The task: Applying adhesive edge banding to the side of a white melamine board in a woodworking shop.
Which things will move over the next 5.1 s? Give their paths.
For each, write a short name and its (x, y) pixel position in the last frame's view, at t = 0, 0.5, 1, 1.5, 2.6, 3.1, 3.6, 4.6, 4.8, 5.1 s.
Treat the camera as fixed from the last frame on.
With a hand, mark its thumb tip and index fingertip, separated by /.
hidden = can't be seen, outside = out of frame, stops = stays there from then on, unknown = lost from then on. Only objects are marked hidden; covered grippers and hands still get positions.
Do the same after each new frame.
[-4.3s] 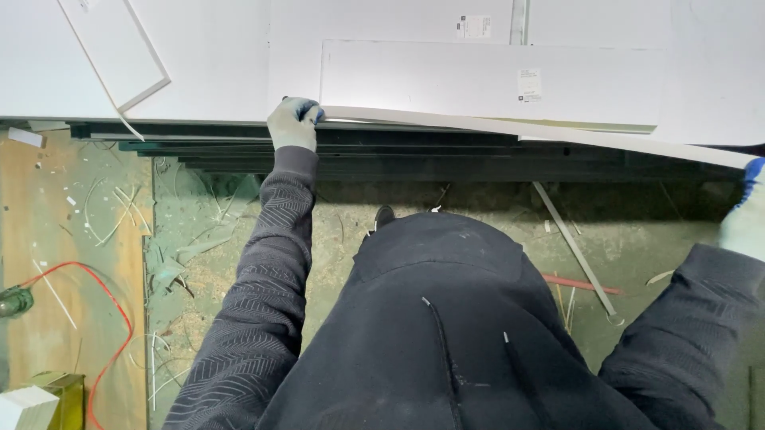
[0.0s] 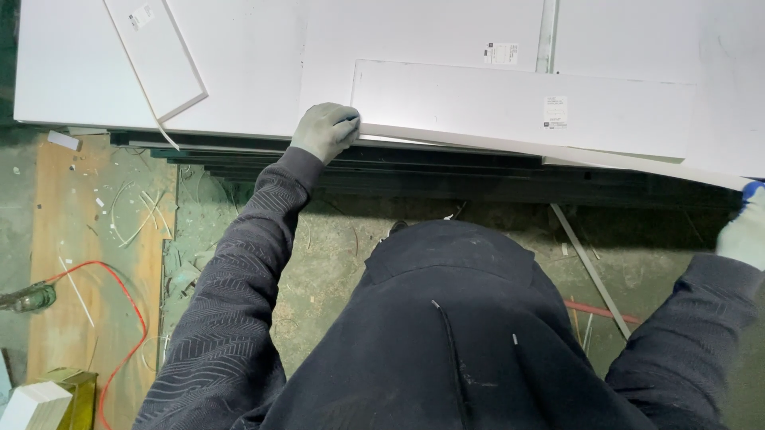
left hand: (361, 126)/(357, 123) (361, 124)/(357, 123) (358, 121)/(353, 127) (360, 131)/(352, 130) (370, 150)/(363, 113) (383, 127)/(387, 108) (388, 126)/(385, 112) (385, 126)/(390, 116) (394, 144)/(391, 118) (398, 126)/(393, 118)
right hand: (754, 178)/(738, 184) (751, 175)/(746, 186) (741, 171)/(753, 178) (744, 170)/(753, 174) (739, 173)/(753, 182) (738, 175)/(748, 182) (741, 176)/(750, 181) (733, 176)/(743, 182) (738, 176)/(748, 185) (736, 179)/(748, 188)

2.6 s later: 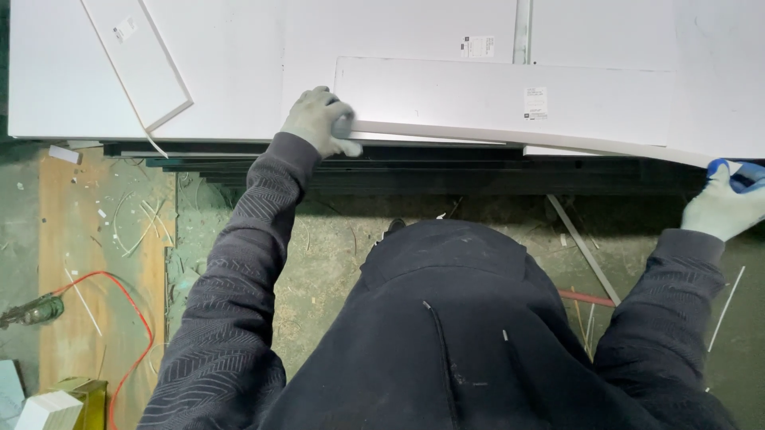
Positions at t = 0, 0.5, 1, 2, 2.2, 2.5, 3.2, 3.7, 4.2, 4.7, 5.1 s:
left hand: (358, 152)/(350, 116) (370, 129)/(372, 110) (374, 128)/(371, 114) (372, 128)/(376, 118) (380, 146)/(377, 120) (385, 127)/(379, 120) (388, 129)/(386, 115) (408, 131)/(391, 121) (401, 129)/(393, 123) (421, 138)/(416, 116) (411, 122)/(416, 123)

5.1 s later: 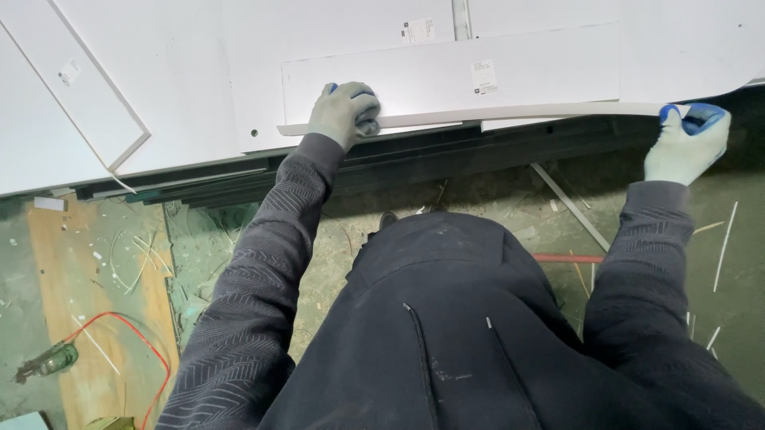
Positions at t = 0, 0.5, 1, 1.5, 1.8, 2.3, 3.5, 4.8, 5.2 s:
left hand: (363, 119)/(366, 120) (381, 125)/(377, 116) (387, 124)/(379, 115) (396, 130)/(392, 116) (404, 123)/(406, 109) (401, 125)/(402, 103) (411, 126)/(403, 104) (432, 124)/(441, 93) (434, 127)/(440, 97)

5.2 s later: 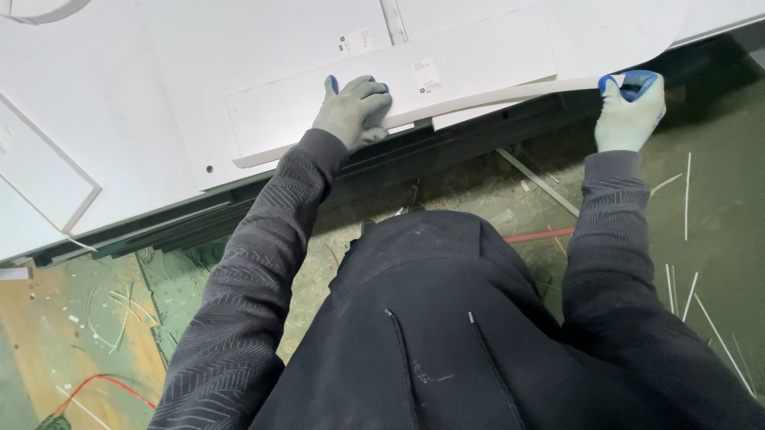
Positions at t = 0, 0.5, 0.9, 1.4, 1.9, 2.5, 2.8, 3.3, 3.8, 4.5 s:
left hand: (387, 136)/(387, 106) (382, 126)/(383, 117) (395, 132)/(384, 110) (397, 126)/(385, 112) (399, 129)/(391, 107) (416, 122)/(422, 90) (414, 118)/(416, 102) (428, 138)/(419, 102) (431, 112)/(441, 82) (454, 119)/(440, 91)

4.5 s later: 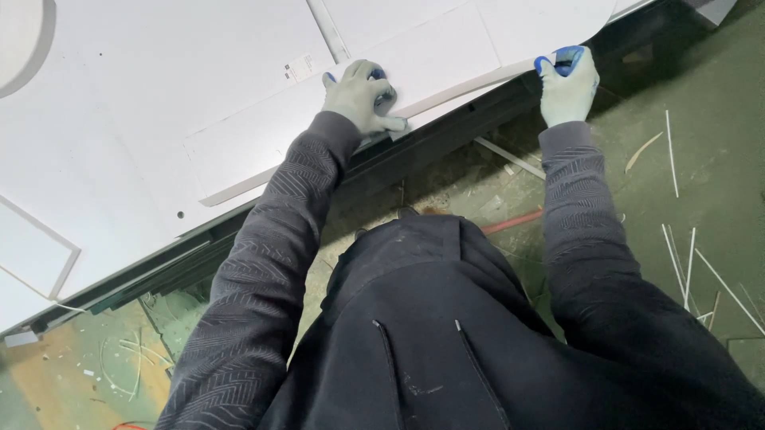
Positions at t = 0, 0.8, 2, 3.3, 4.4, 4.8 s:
left hand: (407, 129)/(390, 103) (403, 112)/(392, 103) (413, 123)/(427, 85) (458, 121)/(438, 80) (480, 114)/(456, 73) (462, 109)/(466, 61)
right hand: (542, 60)/(555, 55) (546, 52)/(559, 44) (542, 76)/(555, 75) (537, 73)/(551, 70) (540, 77)/(551, 75) (542, 80)/(555, 78)

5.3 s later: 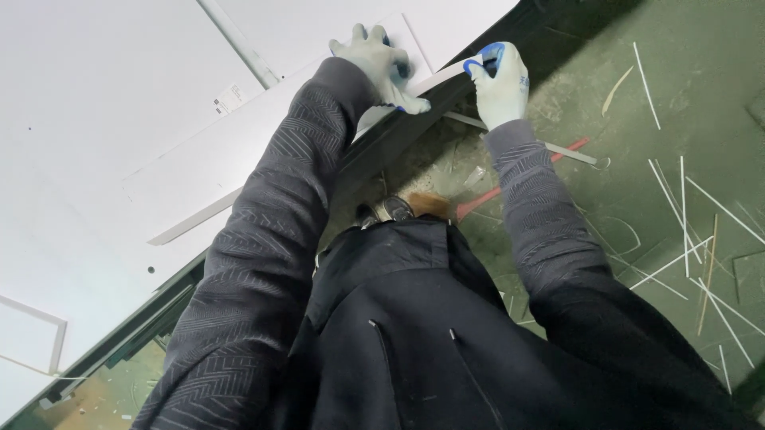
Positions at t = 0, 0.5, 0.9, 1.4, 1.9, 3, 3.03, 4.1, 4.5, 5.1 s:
long white edge banding strip: (316, 148) (316, 149) (318, 148) (316, 148) (315, 147) (300, 155) (300, 156) (310, 148) (287, 163) (297, 156)
left hand: (424, 111)/(403, 77) (414, 98)/(432, 70) (424, 98)/(431, 71) (435, 86)/(429, 73) (437, 85)/(427, 72) (427, 95)/(428, 43) (427, 95)/(426, 40) (215, 234)/(175, 198) (216, 212)/(176, 203) (259, 180)/(224, 135)
right hand: (471, 61)/(482, 57) (471, 63)/(484, 58) (471, 64)/(482, 60) (467, 60)/(479, 59) (464, 59)/(476, 56) (465, 58)/(476, 55) (466, 58)/(476, 54) (446, 60)/(541, 28) (316, 156)/(317, 88) (275, 175)/(231, 102)

